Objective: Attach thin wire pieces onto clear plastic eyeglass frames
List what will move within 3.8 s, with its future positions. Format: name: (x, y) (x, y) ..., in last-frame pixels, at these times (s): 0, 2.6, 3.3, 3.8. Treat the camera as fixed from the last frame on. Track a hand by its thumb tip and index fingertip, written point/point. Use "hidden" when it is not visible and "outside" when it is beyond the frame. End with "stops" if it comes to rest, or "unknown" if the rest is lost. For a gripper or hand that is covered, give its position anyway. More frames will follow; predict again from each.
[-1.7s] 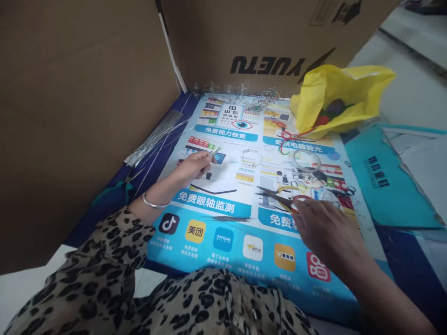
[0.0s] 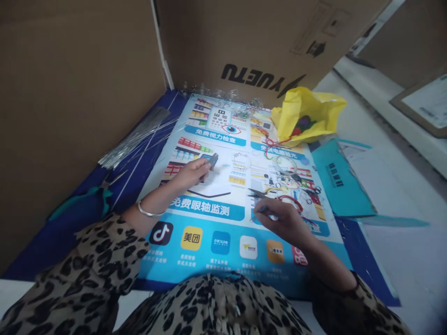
thin bundle of short wires: (256, 215) hidden hidden (271, 158)
right hand: (258, 215)/(255, 216) (316, 238)/(313, 244) (333, 210)/(331, 212) (273, 156)/(272, 156)

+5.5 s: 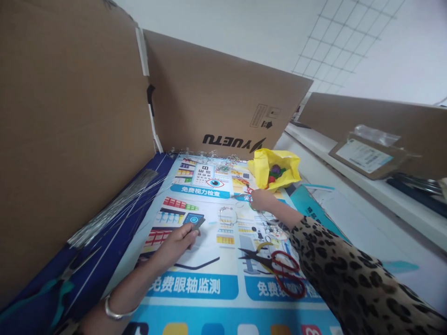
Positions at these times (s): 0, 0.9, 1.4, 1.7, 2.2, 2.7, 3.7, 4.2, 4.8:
thick bundle of short wires: (198, 224) (198, 227) (195, 223) (195, 221) (194, 218) (196, 220) (195, 226) (201, 226) (211, 246)
left hand: (200, 232)/(199, 238) (198, 231)/(198, 238) (198, 232)/(198, 232) (203, 233)/(201, 233) (200, 230)/(199, 230) (199, 232)/(199, 233) (200, 237)/(200, 236) (203, 238)/(204, 241) (213, 254)/(218, 248)
right hand: (250, 204)/(250, 199) (236, 194)/(237, 191) (325, 260)/(329, 270) (323, 295)/(318, 294) (311, 281)/(311, 284) (335, 275)/(329, 274) (321, 254)/(320, 256) (289, 252)/(287, 258) (216, 259)/(213, 262)

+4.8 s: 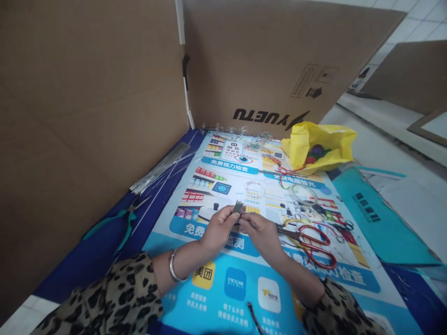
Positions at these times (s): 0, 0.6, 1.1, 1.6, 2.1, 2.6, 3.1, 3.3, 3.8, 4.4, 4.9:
thick bundle of short wires: (238, 209) (236, 204) (238, 204) (242, 229) (242, 232) (243, 231) (234, 230) stops
left hand: (241, 214)/(246, 211) (239, 209)/(244, 214) (239, 208)/(244, 214) (234, 230)/(239, 231) (237, 227)/(242, 223) (233, 223)/(238, 223) (247, 200)/(244, 201) (254, 188)/(254, 188) (252, 191)/(253, 193) (249, 187)/(254, 188) (264, 185)/(260, 185)
right hand: (243, 220)/(239, 222) (279, 177)/(276, 177) (258, 186)/(255, 187) (253, 234)/(246, 231) (255, 236)/(250, 239) (261, 232)/(253, 233) (265, 205)/(261, 207) (270, 192)/(266, 193) (268, 195)/(263, 196) (266, 190)/(262, 190) (265, 186)/(265, 188)

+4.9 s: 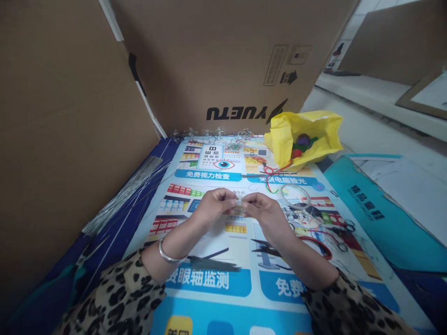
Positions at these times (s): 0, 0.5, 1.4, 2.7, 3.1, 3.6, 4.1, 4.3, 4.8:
red-handled scissors: (307, 248) (307, 248) (307, 248) (369, 260) (346, 238) (349, 242) stops
yellow-handled pliers: (263, 245) (263, 245) (263, 245) (263, 245) (263, 245) (263, 245) (266, 241) (269, 238) (256, 214)
left hand: (241, 201)/(237, 200) (243, 202)/(240, 198) (238, 195)/(235, 197) (235, 192)/(231, 193) (235, 192)/(230, 194) (234, 191)/(231, 194) (232, 189)/(229, 193) stops
right hand: (242, 203)/(245, 203) (242, 203)/(244, 203) (272, 214)/(268, 217) (388, 279)/(373, 254) (358, 251)/(349, 233) (336, 256)/(322, 243) (281, 251)/(271, 245) (283, 242)/(271, 238) (259, 213)/(257, 204)

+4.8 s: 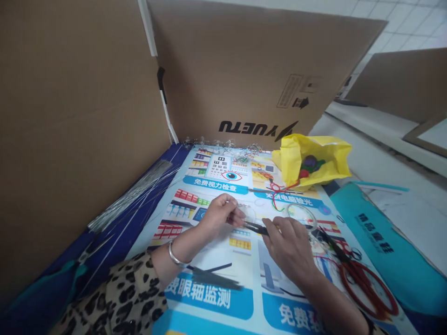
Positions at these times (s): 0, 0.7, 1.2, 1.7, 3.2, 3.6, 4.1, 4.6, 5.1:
yellow-handled pliers: (263, 231) (261, 232) (262, 233) (261, 238) (258, 243) (260, 242) (259, 241) (262, 236) (256, 240)
left hand: (239, 201)/(236, 206) (244, 210)/(240, 215) (245, 213)/(241, 217) (246, 212)/(241, 217) (241, 220)/(242, 226) (241, 221)/(242, 226) (243, 221)/(246, 226) (241, 214)/(241, 220) (240, 218)/(240, 223)
right hand: (265, 230)/(263, 220) (269, 232)/(261, 223) (270, 234)/(260, 224) (266, 237)/(261, 229) (255, 245)/(255, 242) (256, 244)/(254, 240) (256, 243)/(255, 237) (259, 239)/(259, 230) (262, 240)/(256, 229)

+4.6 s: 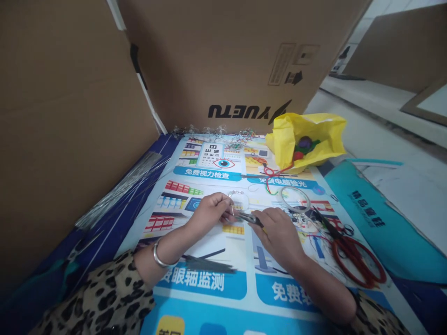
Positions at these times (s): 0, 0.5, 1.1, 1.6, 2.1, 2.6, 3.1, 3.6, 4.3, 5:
yellow-handled pliers: (256, 221) (249, 224) (246, 228) (245, 228) (248, 228) (249, 232) (250, 230) (255, 221) stops
left hand: (232, 200)/(232, 207) (232, 204)/(232, 210) (236, 210)/(235, 215) (236, 210)/(234, 216) (235, 207)/(236, 214) (239, 216)/(242, 222) (231, 204)/(235, 208) stops
right hand: (252, 223)/(252, 215) (255, 224)/(248, 214) (253, 226)/(245, 217) (252, 226)/(245, 217) (251, 228)/(249, 221) (249, 236)/(252, 232) (247, 232)/(250, 227) (251, 225)/(254, 219) (255, 224)/(257, 220) (251, 225)/(256, 225)

